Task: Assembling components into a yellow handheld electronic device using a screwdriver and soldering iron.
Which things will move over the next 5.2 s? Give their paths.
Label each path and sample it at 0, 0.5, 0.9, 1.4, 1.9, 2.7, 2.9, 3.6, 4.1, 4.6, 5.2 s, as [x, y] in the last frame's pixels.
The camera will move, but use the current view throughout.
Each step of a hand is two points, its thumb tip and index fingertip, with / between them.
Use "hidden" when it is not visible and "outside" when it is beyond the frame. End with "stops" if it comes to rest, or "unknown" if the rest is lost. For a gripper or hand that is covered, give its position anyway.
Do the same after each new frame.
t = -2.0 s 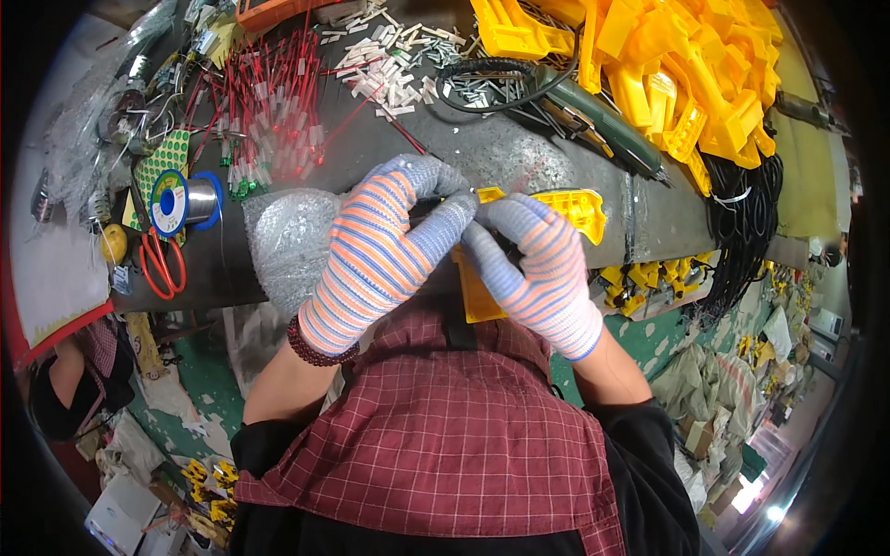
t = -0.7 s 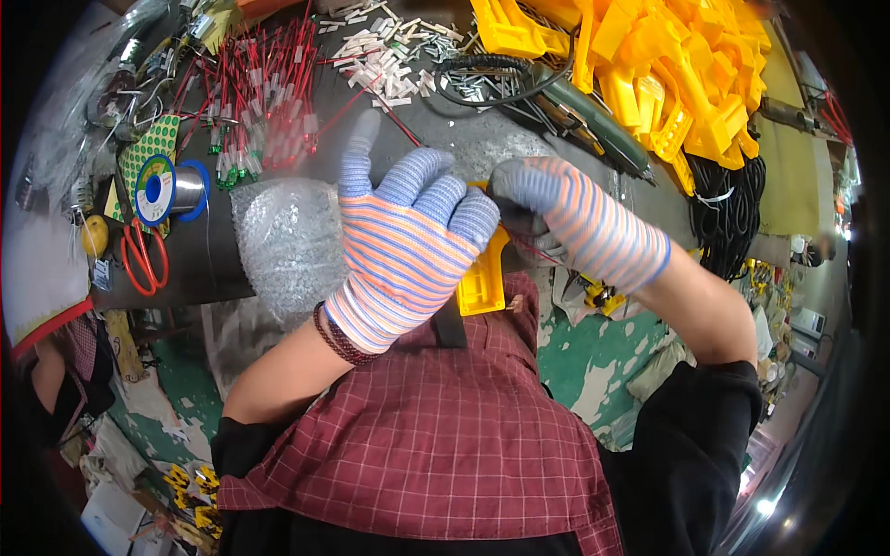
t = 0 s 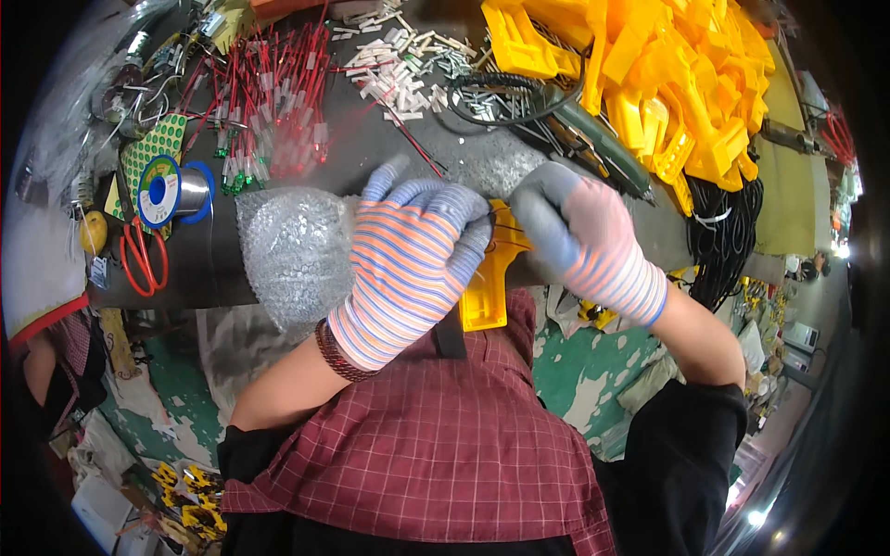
yellow heat gun half-shell with wires and bubble-wrapped nozzle: [498, 243] [500, 242] [503, 246] [494, 239] [494, 242] [491, 248] [485, 254] [490, 251] [468, 239] [420, 220] [460, 223]
black power cord: hidden hidden hidden hidden hidden hidden hidden hidden hidden [747, 231] [809, 245]
small white insulating sleeve: hidden hidden hidden [519, 198] [516, 199] [503, 208] [498, 213] [488, 225] hidden hidden hidden
left hand: [476, 233]/[475, 214] [479, 234]/[477, 216] [478, 230]/[472, 214] [480, 219]/[474, 202] [482, 221]/[476, 207] [478, 224]/[472, 203] [482, 228]/[462, 201] [469, 238]/[458, 205] [437, 288]/[407, 202] [375, 273]/[344, 180] [608, 456]/[642, 389]
right hand: [514, 235]/[512, 210] [468, 117]/[466, 97] [436, 81]/[432, 64] [536, 206]/[533, 191] [531, 210]/[528, 197] [518, 218]/[509, 205] [511, 216]/[501, 206] [509, 227]/[508, 203] [680, 184]/[687, 168] [741, 216]/[758, 215] [848, 291]/[848, 236]

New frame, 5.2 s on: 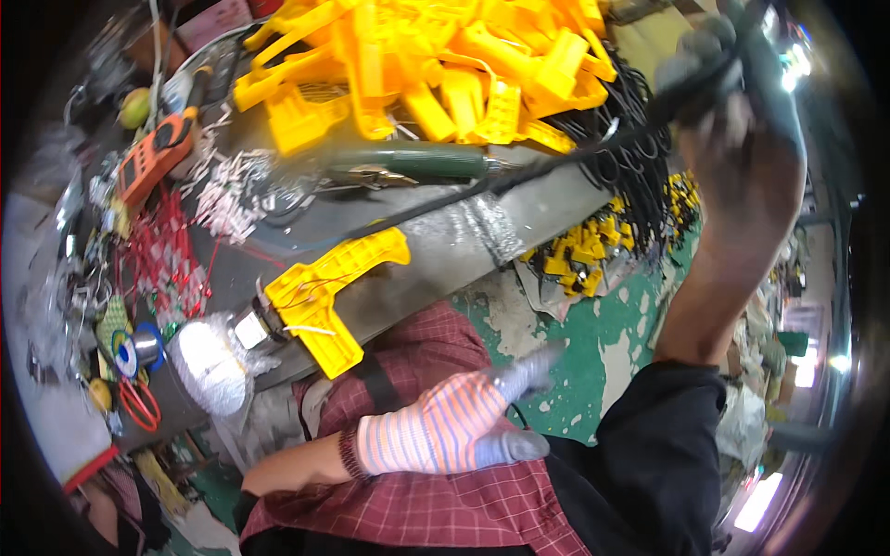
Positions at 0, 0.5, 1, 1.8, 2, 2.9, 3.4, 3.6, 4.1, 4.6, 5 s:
black power cord: [681, 97] [500, 245] [465, 255] [415, 263] [417, 264] [418, 251] [427, 225] [448, 221] [531, 200] [461, 239] [463, 243]
small white insulating sleeve: hidden hidden hidden hidden hidden hidden hidden hidden hidden [299, 351] [321, 348]
left hand: [529, 457]/[550, 373] [425, 415]/[441, 376] [413, 429]/[430, 409] [318, 360]/[317, 341] [322, 353]/[317, 349] [323, 350]/[306, 333] [247, 287]/[252, 275] [230, 172]/[227, 167] [234, 160]/[229, 155] [298, 369]/[276, 358] [325, 363]/[308, 358]
right hand: [774, 107]/[733, 43] [502, 223]/[449, 203] [466, 246]/[471, 215] [343, 378]/[329, 377] [350, 353]/[333, 353] [334, 351]/[334, 338] [347, 341]/[347, 330] [362, 318]/[364, 307] [676, 106]/[670, 76] [347, 356]/[349, 346] [353, 354]/[358, 345]

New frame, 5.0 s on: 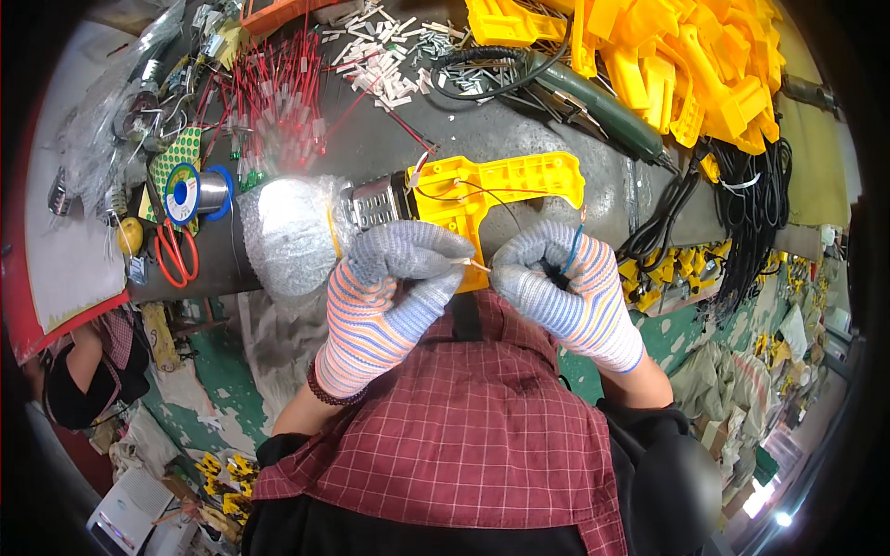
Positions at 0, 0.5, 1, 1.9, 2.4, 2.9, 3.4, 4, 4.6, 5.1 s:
small white insulating sleeve: [460, 261] [486, 270] [493, 270] [508, 273] hidden hidden hidden hidden hidden hidden
left hand: [454, 280]/[444, 268] [472, 284]/[476, 275] [482, 286]/[479, 278] [478, 276]/[481, 263] [399, 237]/[395, 227] [354, 235]/[341, 217] [423, 248]/[426, 220] [436, 213]/[434, 203] [443, 222]/[447, 203] [442, 233]/[447, 212]
right hand: [500, 282]/[503, 273] [518, 283]/[514, 281] [519, 275]/[518, 273] [527, 287]/[531, 257] [506, 283]/[508, 271] [497, 285]/[506, 266] [479, 258]/[485, 239] [491, 222]/[502, 196] [458, 244]/[471, 238] [465, 221]/[480, 225]

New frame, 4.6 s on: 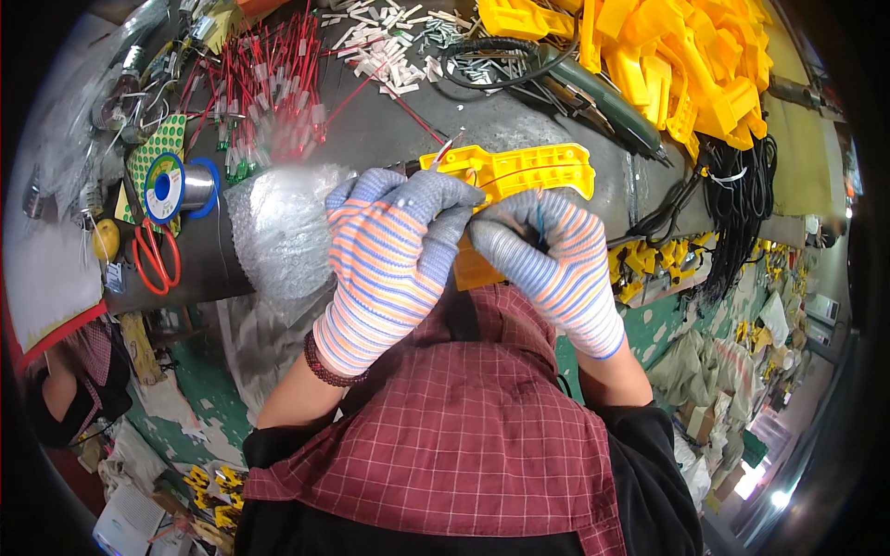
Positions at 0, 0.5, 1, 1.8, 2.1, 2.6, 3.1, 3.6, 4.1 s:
right hand: [476, 238]/[487, 231] [484, 213]/[497, 218] [521, 219]/[521, 195] [518, 205]/[521, 192] [501, 210]/[497, 207] [491, 215]/[492, 206] [501, 224]/[502, 187] [503, 231]/[496, 204] [508, 230]/[493, 213]

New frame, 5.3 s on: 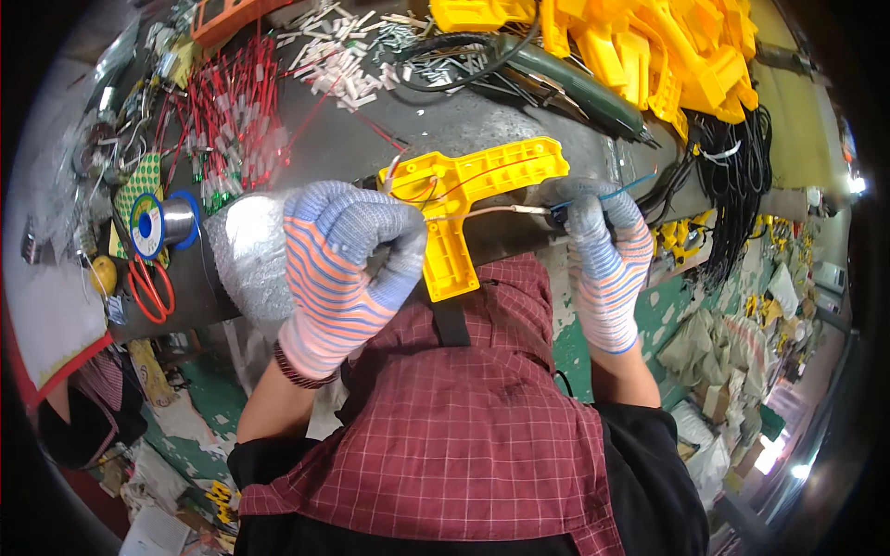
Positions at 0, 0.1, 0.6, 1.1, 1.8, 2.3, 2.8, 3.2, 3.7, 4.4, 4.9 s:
yellow heat gun half-shell with wires and bubble-wrapped nozzle: [431, 192] [441, 193] [441, 203] [432, 200] [440, 213] [443, 220] [443, 227] [442, 224] [438, 226] [434, 216] [422, 216]
small white insulating sleeve: [530, 210] [520, 228] hidden hidden hidden hidden hidden hidden hidden hidden hidden
left hand: [413, 236]/[408, 226] [417, 223]/[413, 194] [462, 166]/[463, 156] [467, 142]/[473, 140] [490, 169]/[500, 169] [485, 163]/[476, 154] [486, 180]/[483, 174] [485, 184]/[482, 164] [477, 173]/[478, 162] [487, 199]/[489, 171] [497, 207]/[493, 186]
right hand: [576, 205]/[559, 190] [559, 216]/[556, 196] [502, 197]/[508, 176] [472, 175]/[475, 158] [532, 173]/[518, 140] [543, 156]/[542, 149] [528, 177]/[538, 176] [517, 175]/[520, 150] [522, 171]/[513, 137] [515, 181]/[514, 163] [387, 93]/[376, 78]

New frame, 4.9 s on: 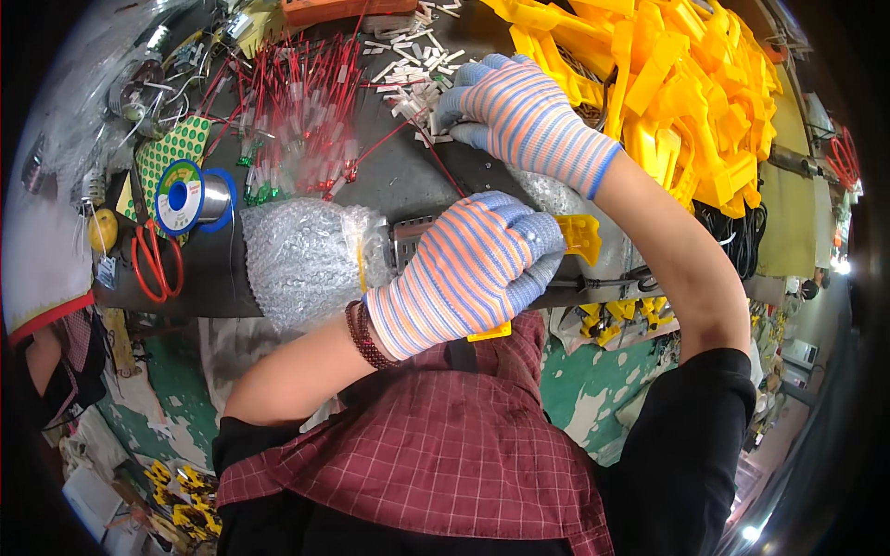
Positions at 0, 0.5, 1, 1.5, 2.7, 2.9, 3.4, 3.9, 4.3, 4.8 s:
black power cord: [626, 278] [626, 278] [626, 278] [626, 278] [626, 278] [626, 278] [677, 263] [670, 271] [677, 286] [684, 287]
small white insulating sleeve: hidden hidden hidden hidden hidden hidden hidden hidden [535, 278] [547, 240]
small white insulating sleeve: hidden [587, 189] [575, 224] [575, 226] [549, 229] [549, 229] [547, 230] [543, 233] [543, 231] [532, 209]
left hand: [543, 267]/[545, 249] [540, 238]/[536, 227] [540, 237]/[537, 223] [536, 240]/[535, 227] [539, 245]/[530, 237] [536, 243]/[528, 235] [533, 243]/[527, 235] [537, 243]/[528, 236] [539, 245]/[530, 236] [527, 229]/[518, 217]
right hand: [458, 135]/[449, 117] [618, 189]/[608, 177] [585, 237]/[583, 217] [576, 233]/[575, 221] [587, 235]/[594, 212] [575, 248]/[589, 211] [563, 290]/[576, 274] [548, 299]/[560, 280] [580, 292]/[594, 281] [592, 262]/[603, 247]

